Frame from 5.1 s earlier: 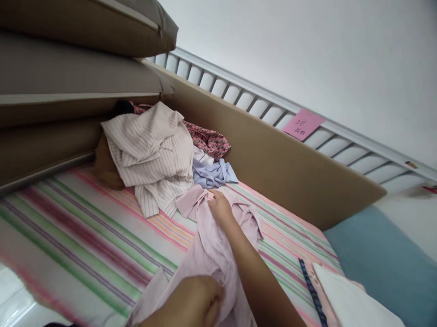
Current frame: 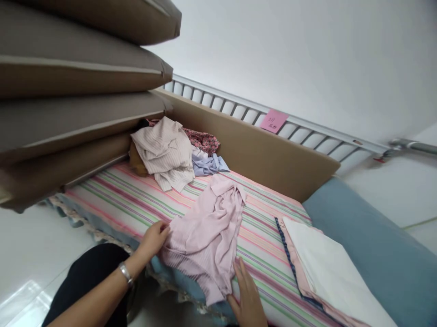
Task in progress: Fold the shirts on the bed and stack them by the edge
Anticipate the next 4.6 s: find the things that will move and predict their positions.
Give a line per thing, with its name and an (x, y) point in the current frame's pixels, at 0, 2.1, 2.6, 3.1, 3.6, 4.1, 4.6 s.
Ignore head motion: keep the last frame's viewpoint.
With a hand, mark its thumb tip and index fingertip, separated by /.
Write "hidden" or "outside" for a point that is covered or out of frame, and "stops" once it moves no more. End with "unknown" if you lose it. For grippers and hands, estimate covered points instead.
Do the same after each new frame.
pink collared shirt: (207, 234) (220, 224) (220, 222) (224, 223) (235, 257) (232, 257) (229, 252)
left hand: (169, 224)/(170, 225) (210, 196)/(204, 201) (201, 196)/(194, 195) (205, 233)/(202, 230) (229, 314)/(222, 313) (229, 212)/(227, 209) (232, 211)/(228, 211)
right hand: (233, 290)/(234, 265) (243, 211)/(240, 216) (249, 217)/(245, 219) (241, 242)/(238, 240) (272, 269)/(268, 266) (275, 259)/(268, 256) (250, 227)/(244, 225)

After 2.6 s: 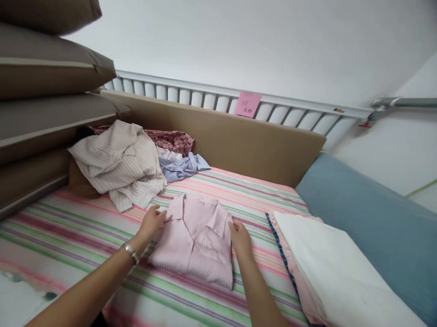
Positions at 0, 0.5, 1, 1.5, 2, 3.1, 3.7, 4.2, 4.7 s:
pink collared shirt: (195, 240) (196, 243) (210, 292) (210, 290) (207, 282) (206, 286) (207, 289) (206, 287) outside
left hand: (168, 211)/(163, 209) (170, 264)/(168, 258) outside (201, 226)/(200, 221) (204, 223)/(203, 223) (199, 221)/(195, 217) (169, 259)/(163, 266) (184, 264)/(179, 260) (229, 296)/(220, 281)
right hand: (231, 224)/(229, 227) (219, 267)/(219, 261) (262, 302)/(259, 292) (266, 281)/(260, 275) (233, 237)/(227, 236) unknown

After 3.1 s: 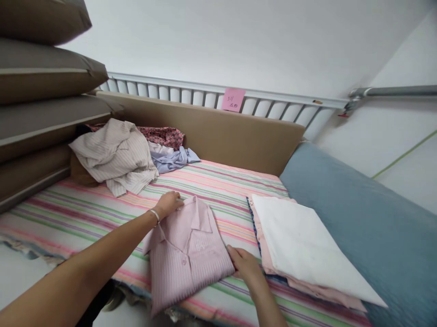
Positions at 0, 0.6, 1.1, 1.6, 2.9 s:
pink collared shirt: (187, 252) (185, 250) (185, 250) (214, 271) (296, 241)
left hand: (183, 202)/(180, 199) (154, 227)/(150, 234) (167, 232)/(164, 231) (196, 247)/(193, 241) (189, 253)/(197, 236)

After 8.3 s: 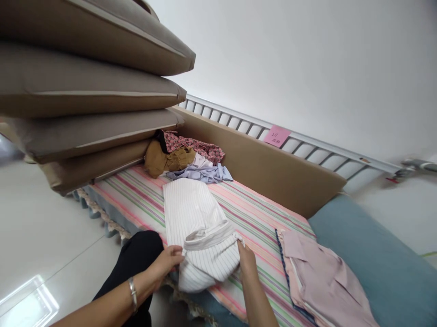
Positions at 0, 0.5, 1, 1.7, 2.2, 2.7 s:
white pinstriped shirt: (199, 232) (204, 236) (206, 228) (270, 229) (347, 210) (269, 220)
left hand: (187, 256)/(185, 250) (178, 200)/(176, 205) (184, 183)/(183, 185) (170, 168)/(163, 162) outside/(141, 39) (194, 108)/(194, 111)
right hand: (237, 237)/(231, 241) (239, 261)/(237, 256) (265, 259)/(260, 261) outside unknown

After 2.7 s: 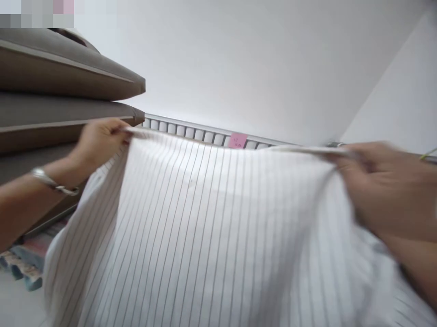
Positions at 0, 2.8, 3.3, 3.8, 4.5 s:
white pinstriped shirt: (222, 236) (185, 297) (195, 283) (191, 272) (190, 254)
left hand: (130, 132)/(133, 134) (104, 287)/(98, 298) (120, 268)/(112, 278) (123, 245)/(123, 243) (146, 228)/(148, 220)
right hand: (332, 161)/(328, 153) outside outside (257, 316)/(256, 323) (241, 262)/(246, 252)

